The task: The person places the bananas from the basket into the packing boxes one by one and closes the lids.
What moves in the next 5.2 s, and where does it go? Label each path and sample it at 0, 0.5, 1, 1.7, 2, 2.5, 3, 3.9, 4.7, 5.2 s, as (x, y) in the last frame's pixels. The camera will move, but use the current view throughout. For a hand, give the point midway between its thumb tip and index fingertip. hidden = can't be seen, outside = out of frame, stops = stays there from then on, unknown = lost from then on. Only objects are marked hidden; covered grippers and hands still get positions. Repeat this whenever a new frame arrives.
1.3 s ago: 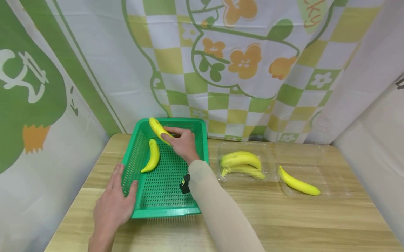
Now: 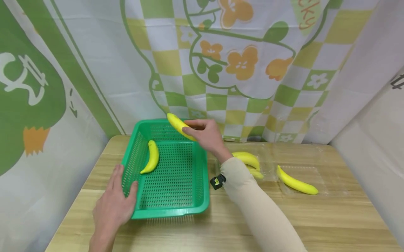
yellow banana: (181, 127) (206, 134) (239, 144) (285, 151) (294, 161) (293, 172) (293, 173) (296, 176) stops
right hand: (178, 126) (203, 134) (236, 144) (281, 152) (289, 161) (287, 171) (287, 172) (282, 155) (253, 143) (237, 138)

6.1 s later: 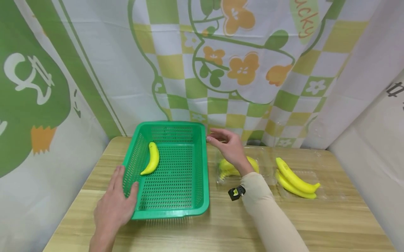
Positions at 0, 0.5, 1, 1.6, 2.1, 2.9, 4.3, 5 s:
right hand: (202, 134) (184, 129) (172, 128) (152, 136) (146, 144) (147, 155) (149, 158) (153, 158)

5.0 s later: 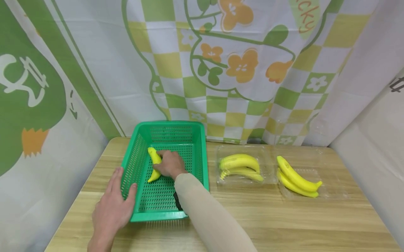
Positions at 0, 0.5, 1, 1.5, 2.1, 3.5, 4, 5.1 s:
yellow banana: (157, 165) (158, 163) (159, 158) (164, 150) (160, 147) (181, 130) (208, 134) (272, 149)
right hand: (152, 158) (151, 158) (151, 153) (155, 146) (153, 143) (176, 126) (202, 131) (265, 146)

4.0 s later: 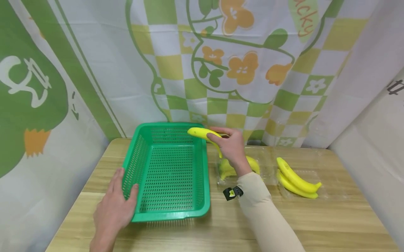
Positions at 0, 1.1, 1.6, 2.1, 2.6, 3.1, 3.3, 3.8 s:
yellow banana: (208, 135) (272, 150) (296, 160) (294, 164) (292, 168) (292, 168) (293, 168) (301, 174)
right hand: (203, 132) (265, 147) (288, 155) (287, 160) (287, 164) (285, 164) (287, 166) (298, 165)

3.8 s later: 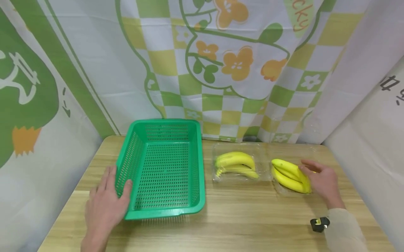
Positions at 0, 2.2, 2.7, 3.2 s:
left hand: (118, 170) (289, 146) (288, 185) unknown

